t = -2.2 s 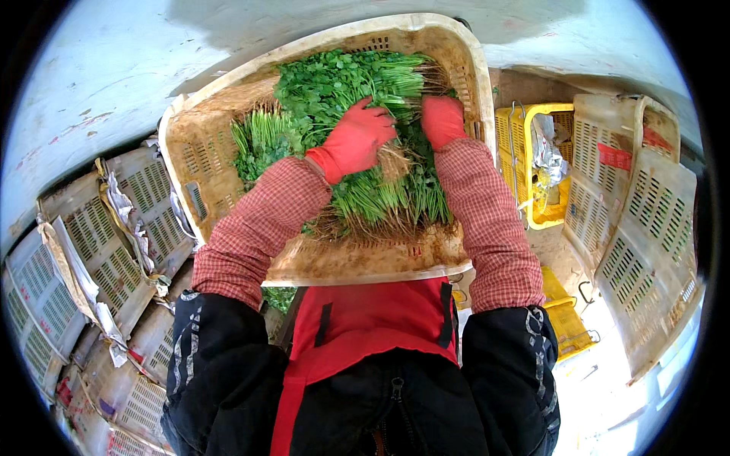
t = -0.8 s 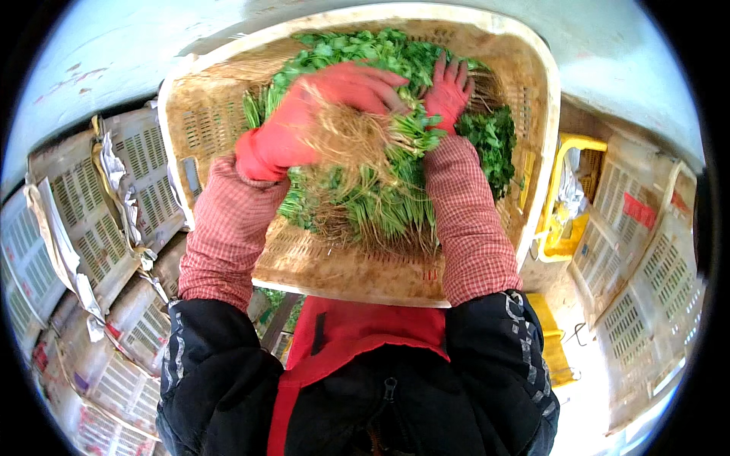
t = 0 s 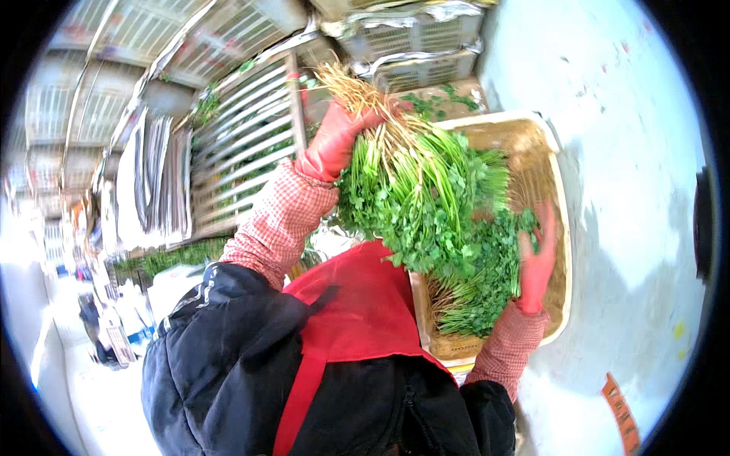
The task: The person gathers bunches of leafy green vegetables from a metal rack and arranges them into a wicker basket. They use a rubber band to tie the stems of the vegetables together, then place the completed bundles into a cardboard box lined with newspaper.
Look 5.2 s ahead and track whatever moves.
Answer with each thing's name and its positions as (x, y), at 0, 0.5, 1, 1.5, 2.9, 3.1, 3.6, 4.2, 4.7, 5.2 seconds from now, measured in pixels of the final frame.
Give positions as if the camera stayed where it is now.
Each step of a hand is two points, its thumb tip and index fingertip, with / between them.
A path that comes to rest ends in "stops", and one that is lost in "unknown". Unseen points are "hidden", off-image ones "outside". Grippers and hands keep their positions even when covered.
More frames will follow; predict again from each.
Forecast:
large bunch of cilantro: (405, 182) (347, 199) (266, 166) (279, 142) (263, 130) (260, 116) (292, 134) (285, 128) (286, 133) (295, 134)
left hand: (389, 110)/(397, 106) (305, 136)/(322, 130) (239, 122)/(255, 114) (234, 124)/(256, 123) (245, 137)/(238, 127) (261, 113)/(258, 99) (285, 132)/(284, 121) (295, 125)/(296, 114) (295, 124)/(289, 117) (302, 118)/(295, 116)
right hand: (519, 232)/(547, 204) (368, 174)/(343, 131) (259, 133)/(265, 119) (277, 121)/(296, 92) (276, 132)/(271, 106) (277, 119)/(280, 103) (313, 108)/(316, 90) (303, 95)/(311, 86) (290, 107)/(296, 89) (302, 97)/(301, 86)

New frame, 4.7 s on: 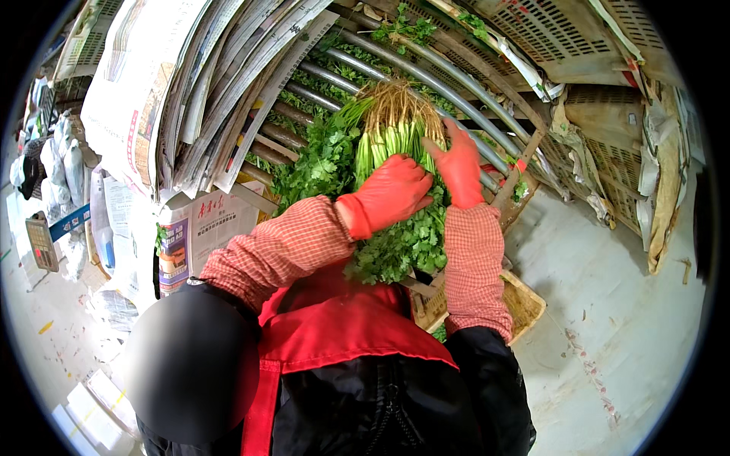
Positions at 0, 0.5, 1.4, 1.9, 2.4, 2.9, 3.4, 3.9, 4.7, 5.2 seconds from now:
large bunch of cilantro: (399, 177) (403, 179) (405, 197) (397, 184) (391, 181) (396, 184) (401, 183) (407, 187) (414, 189) (417, 192)
small bunch of cilantro: (323, 154) (323, 154) (323, 154) (323, 154) (323, 154) (323, 154) (316, 138) (320, 151) stops
left hand: (426, 202)/(427, 183) (429, 183)/(425, 168) (419, 188)/(418, 172) (397, 180)/(394, 176) (384, 178)/(380, 177) (403, 197)/(394, 195) (370, 166)/(358, 147) (389, 161)/(375, 148) (392, 161)/(386, 154) (402, 151)/(396, 143)
right hand: (426, 142)/(447, 121) (444, 142)/(455, 125) (461, 168)/(460, 162) (436, 108)/(444, 103) (411, 119)/(419, 112) (422, 125)/(420, 119) (413, 120)/(413, 111) (411, 132)/(419, 119) (422, 133)/(416, 119) (407, 147)/(414, 128)

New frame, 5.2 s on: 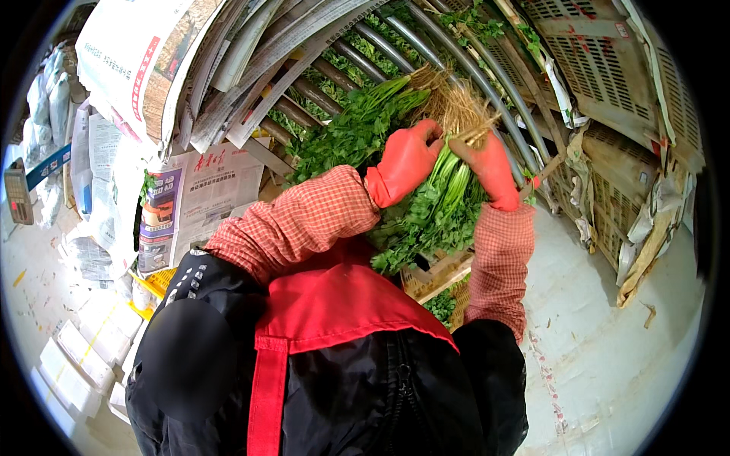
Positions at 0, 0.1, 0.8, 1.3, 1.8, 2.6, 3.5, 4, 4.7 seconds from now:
small bunch of cilantro: (359, 123) (359, 123) (359, 123) (359, 123) (359, 123) (345, 105) (330, 105) stops
left hand: (440, 143)/(434, 134) (440, 141)/(436, 132) (419, 136)/(424, 117) (418, 158)/(409, 146) (429, 172)/(432, 157) (449, 137)/(430, 125) (437, 135)/(429, 126) (412, 148)/(398, 128) (436, 140)/(431, 138)
right hand: (449, 143)/(456, 124) (447, 133)/(454, 115) (460, 135)/(459, 119) (452, 132)/(451, 115) (445, 149)/(444, 132) (470, 136)/(469, 125) (449, 103)/(449, 89) (461, 130)/(456, 113) (460, 145)/(454, 124)

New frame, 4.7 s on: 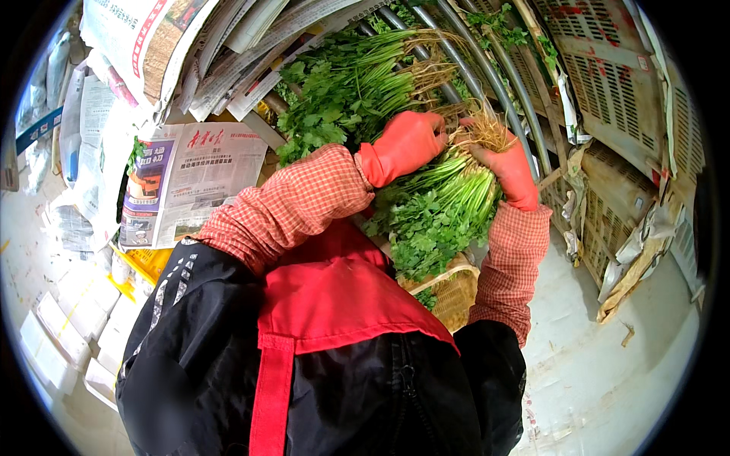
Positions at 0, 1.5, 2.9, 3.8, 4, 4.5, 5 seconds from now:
large bunch of cilantro: (451, 196) (436, 196) (432, 197) (445, 196) (500, 190) (580, 228) (541, 199)
left hand: (446, 137)/(441, 134) (424, 134)/(419, 125) (433, 146)/(436, 129) (413, 107)/(412, 101) (407, 106)/(405, 99) (413, 123)/(418, 110) (494, 222)/(505, 198)
right hand: (470, 144)/(466, 123) (463, 139)/(466, 126) (458, 139)/(455, 121) (505, 153)/(507, 145) (566, 187)/(569, 179) (579, 279)/(590, 278) (575, 247)/(576, 239)

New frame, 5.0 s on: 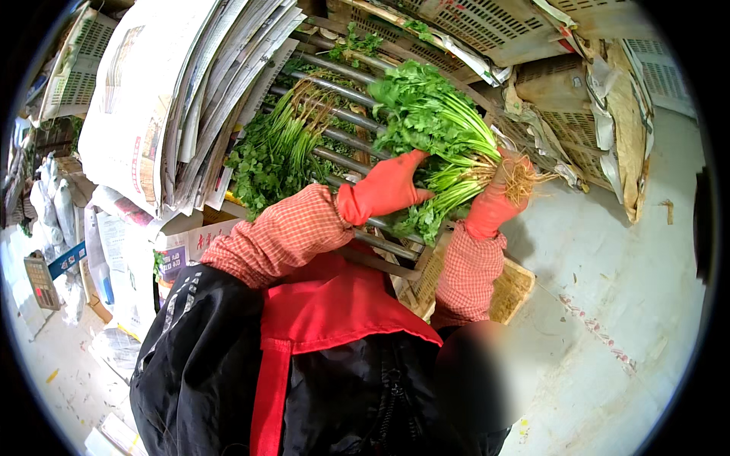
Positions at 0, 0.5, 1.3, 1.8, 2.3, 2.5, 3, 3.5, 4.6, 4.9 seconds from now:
large bunch of cilantro: (451, 142) (417, 132) (390, 145) (446, 191) (395, 201) (397, 202) (393, 201) (396, 203) (399, 200) (394, 196)
left hand: (429, 187)/(428, 164) (405, 156)/(407, 138) (404, 156)/(396, 146) (442, 140)/(440, 132) (401, 183)/(379, 167) (393, 193)/(371, 168) (396, 163)/(379, 168) (398, 184)/(379, 166) (392, 188)/(390, 179) (383, 184)/(385, 180)
right hand: (507, 156)/(507, 150) (469, 120)/(474, 116) (438, 121)/(439, 108) (477, 134)/(482, 119) (412, 132)/(421, 138) (420, 134)/(431, 138) (416, 180)/(418, 163) (414, 189)/(432, 165) (417, 192)/(417, 182) (409, 178)/(414, 168)

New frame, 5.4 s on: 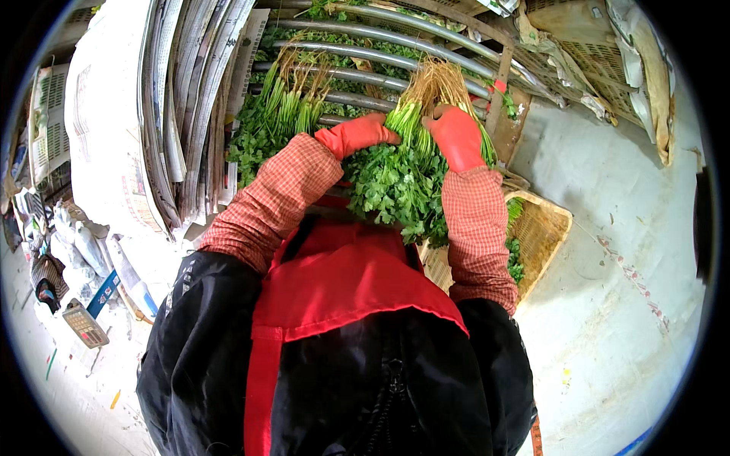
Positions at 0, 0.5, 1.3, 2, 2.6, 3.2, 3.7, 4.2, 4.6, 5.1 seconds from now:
large bunch of cilantro: (416, 154) (420, 153) (419, 153) (433, 151) (433, 148) (434, 150) (426, 150) (426, 150) (425, 147) (427, 144)
left hand: (403, 142)/(404, 134) (400, 143)/(400, 136) (412, 119)/(404, 119) (415, 131)/(406, 126) (411, 144)/(394, 124) (443, 155)/(455, 128) (442, 166)/(454, 155) (438, 163)/(450, 154) (440, 164)/(451, 153) (466, 165)/(469, 142)
right hand: (425, 119)/(435, 120) (436, 99)/(438, 102) (435, 118)/(445, 96) (424, 147)/(427, 125) (476, 135)/(485, 130) (477, 145)/(487, 133) (475, 151)/(487, 139) (461, 158)/(480, 140) (461, 140)/(473, 132) (478, 128)/(483, 118)

